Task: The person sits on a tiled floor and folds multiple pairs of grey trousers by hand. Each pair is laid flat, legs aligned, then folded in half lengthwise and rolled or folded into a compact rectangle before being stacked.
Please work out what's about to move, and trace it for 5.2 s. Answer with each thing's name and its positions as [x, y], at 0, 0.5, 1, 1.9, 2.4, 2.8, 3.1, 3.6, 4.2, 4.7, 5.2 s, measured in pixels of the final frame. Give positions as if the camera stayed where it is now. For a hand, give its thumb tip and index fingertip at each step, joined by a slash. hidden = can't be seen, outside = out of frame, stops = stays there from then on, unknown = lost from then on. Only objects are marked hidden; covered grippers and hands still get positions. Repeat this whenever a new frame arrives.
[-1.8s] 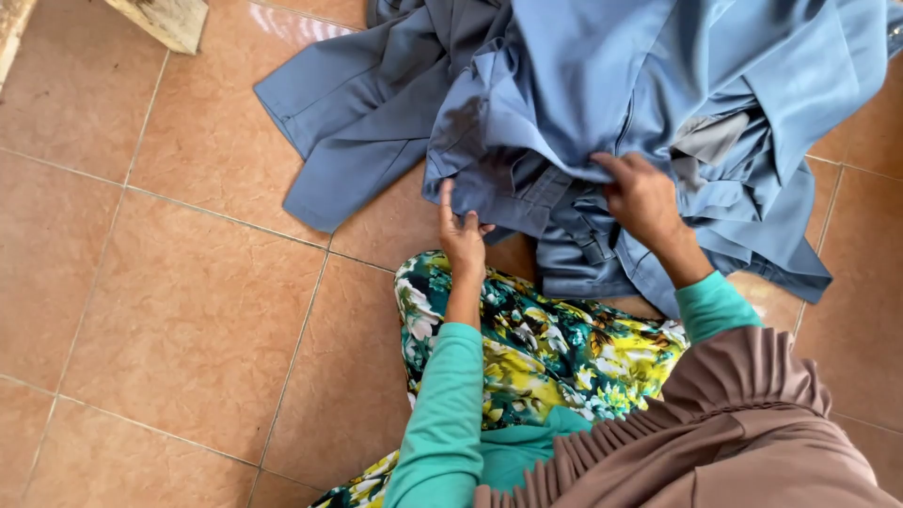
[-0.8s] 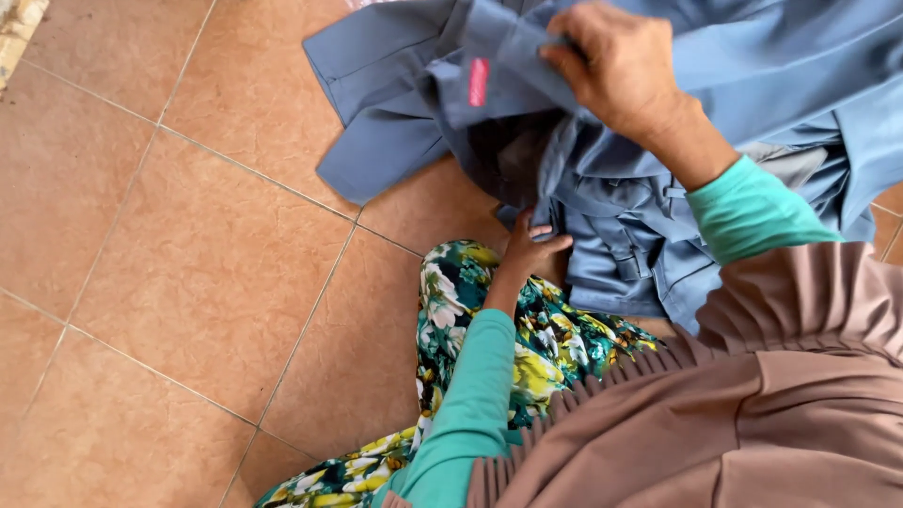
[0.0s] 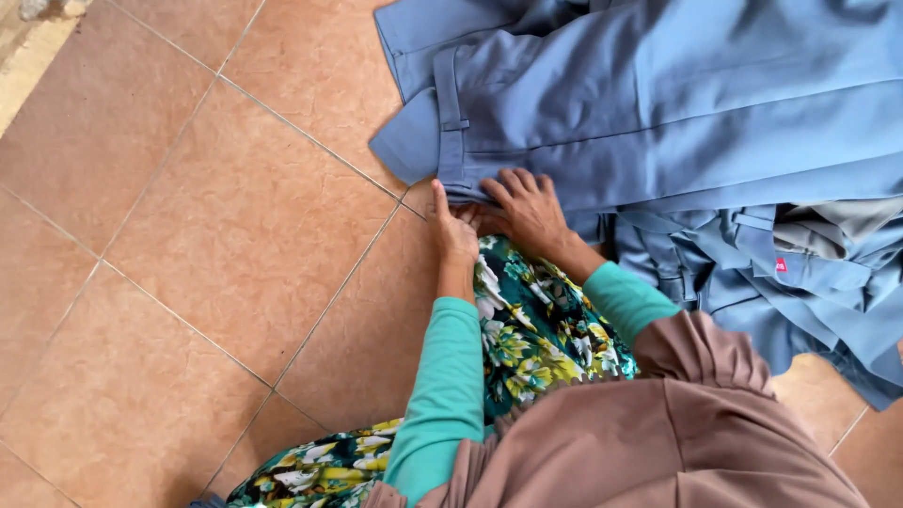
grey-blue trousers: [677, 113] [635, 127] [519, 167] [372, 243] [284, 326] [266, 351] [286, 330] [279, 331] [297, 347] stops
left hand: [437, 171]/[437, 181] [407, 191]/[392, 201] [297, 289]/[287, 303] [306, 329]/[330, 334] [190, 488]/[228, 461] [248, 416]/[197, 450] [339, 353]/[320, 338] [296, 362]/[291, 356] [344, 390]/[341, 383] [348, 393]/[341, 377] [359, 332]/[336, 315]
right hand: [491, 223]/[484, 182] [506, 208]/[491, 170] [391, 249]/[354, 233] [361, 341]/[325, 322] [365, 352]/[324, 334] [331, 334]/[334, 329] [428, 209]/[429, 187] [419, 200]/[433, 172] [481, 233]/[487, 208] [469, 214]/[481, 195] [442, 214]/[446, 189]

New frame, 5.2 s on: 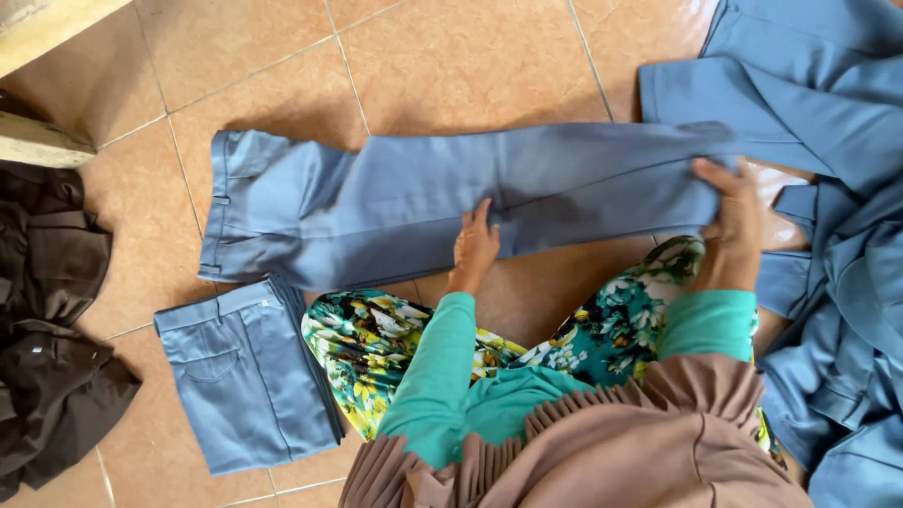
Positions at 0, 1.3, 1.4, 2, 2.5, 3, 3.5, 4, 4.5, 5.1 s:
grey-blue trousers: [451, 202] [421, 196] [422, 195] [416, 201] [407, 198] [407, 198] [414, 190] [453, 209] [450, 214] [464, 201]
left hand: [496, 227]/[487, 199] [441, 226]/[421, 209] [438, 227]/[416, 205] [476, 213]/[458, 187] [470, 217]/[450, 192] [469, 209]/[450, 185] [476, 204]/[454, 180] [543, 269]/[508, 219] [561, 273]/[563, 279] [438, 231]/[418, 226]
right hand: [693, 164]/[705, 146] [586, 200]/[602, 178] [591, 199]/[606, 174] [508, 207]/[513, 179] [465, 198]/[460, 170] [499, 200]/[506, 167] [594, 187]/[621, 161] [636, 173]/[645, 153] [450, 205]/[458, 172] [491, 239]/[501, 199]

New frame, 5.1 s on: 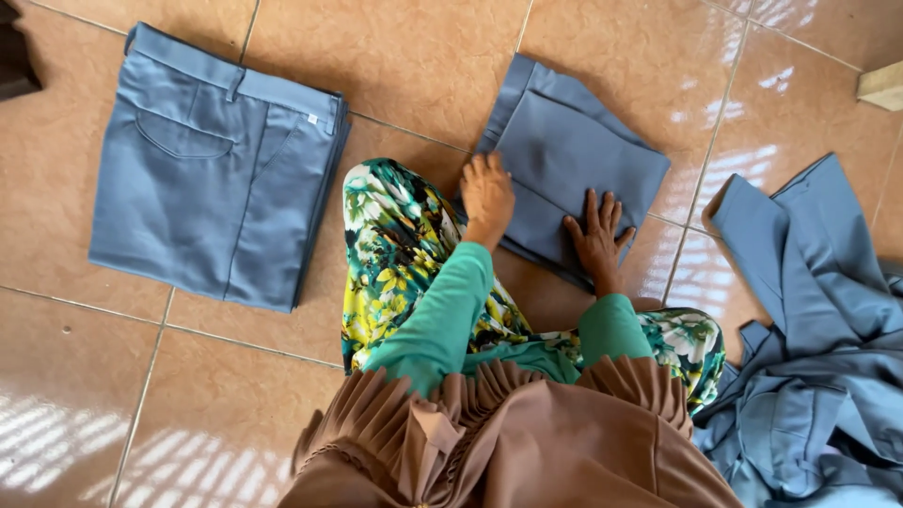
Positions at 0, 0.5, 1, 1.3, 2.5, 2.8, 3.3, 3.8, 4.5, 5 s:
grey-blue trousers: [564, 169] [570, 173] [566, 179] [572, 175] [573, 180] [568, 188] [530, 193] [557, 166] [556, 183] [563, 188]
left hand: [507, 177]/[494, 160] [478, 184]/[477, 152] [520, 181]/[517, 152] [516, 183]/[516, 153] [503, 175]/[483, 137] [495, 181]/[465, 162] [535, 179]/[509, 167] [575, 243]/[552, 265] [525, 220]/[526, 214] [520, 207]/[527, 200]
right hand: [566, 217]/[592, 190] [570, 233]/[600, 201] [590, 224]/[607, 203] [547, 193]/[566, 170] [613, 214]/[627, 195] [563, 283]/[606, 240] [558, 279]/[562, 239] [571, 254]/[570, 245] [612, 259]/[630, 248] [545, 145]/[548, 140]

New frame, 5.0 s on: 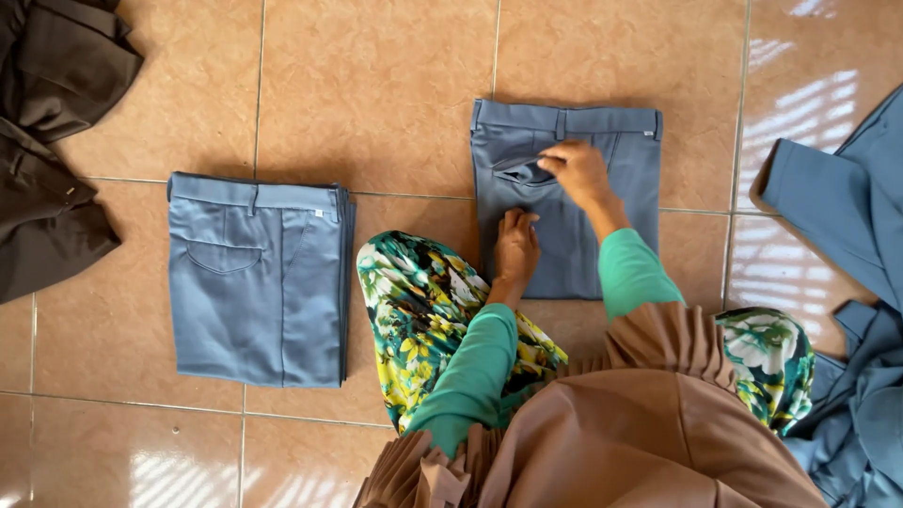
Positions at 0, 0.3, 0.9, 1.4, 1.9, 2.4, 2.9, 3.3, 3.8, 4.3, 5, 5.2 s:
grey-blue trousers: [567, 200] [566, 198] [562, 198] [564, 199] [566, 192] [566, 192] [560, 192] [562, 200] [548, 212] [233, 267] [280, 275] [283, 276]
left hand: [529, 229]/[534, 220] [527, 193]/[536, 175] [524, 198]/[514, 170] [501, 172]/[502, 174] [551, 184]/[552, 151] [554, 181]/[554, 149] [594, 277]/[595, 295] [589, 267]/[570, 263] [510, 261]/[512, 261] [253, 359]/[242, 355] [305, 367]/[283, 374] [308, 368]/[284, 378]
right hand: [538, 162]/[540, 157] [540, 156]/[543, 149] [542, 162]/[539, 148] [563, 175]/[561, 183] [551, 180]/[559, 149] [614, 187]/[635, 157] [623, 234]/[661, 213] [619, 220]/[625, 210] [629, 102]/[631, 89] [268, 204]/[295, 160] [323, 234]/[331, 200] [328, 237]/[337, 206]

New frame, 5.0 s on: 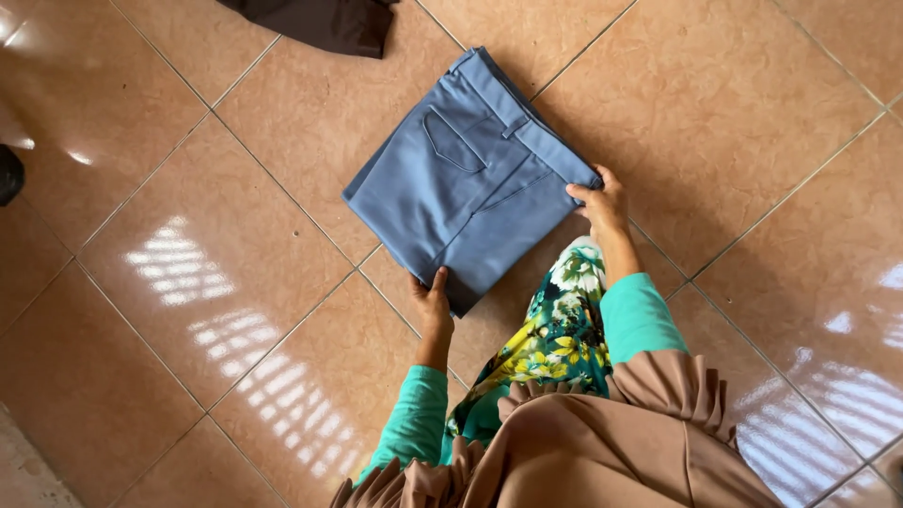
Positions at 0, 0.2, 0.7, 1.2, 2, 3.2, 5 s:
left hand: [441, 265]/[417, 255] [438, 267]/[411, 257] [520, 195]/[504, 166] [536, 188]/[518, 160] [648, 203]/[643, 165] outside outside
right hand: [565, 183]/[588, 162] [562, 188]/[585, 169] [544, 177]/[551, 145] [541, 187]/[549, 154] [656, 205]/[683, 178] outside outside

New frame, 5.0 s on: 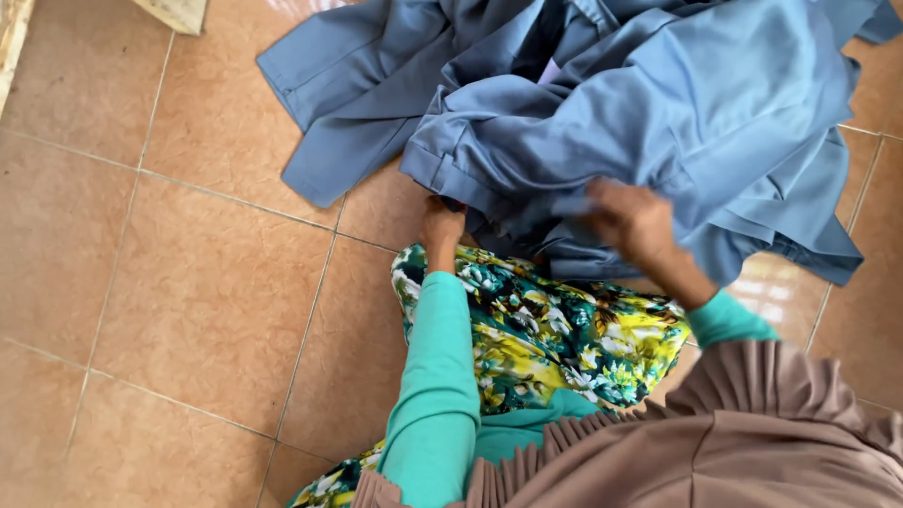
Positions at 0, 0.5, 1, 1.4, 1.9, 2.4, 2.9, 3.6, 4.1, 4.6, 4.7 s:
grey-blue trousers: [642, 127] [602, 111] [553, 93] [506, 138] [492, 139] [496, 144] [315, 262] [273, 331] [252, 367] [249, 399] [246, 399]
left hand: [453, 194]/[440, 193] [470, 216]/[439, 199] [333, 166]/[323, 143] [305, 214]/[314, 216] [323, 220]/[319, 228] [342, 225]/[345, 242] [238, 389]/[236, 394] [272, 390]/[311, 388] [220, 480]/[244, 471] [265, 408]/[317, 386] [271, 386]/[306, 359]

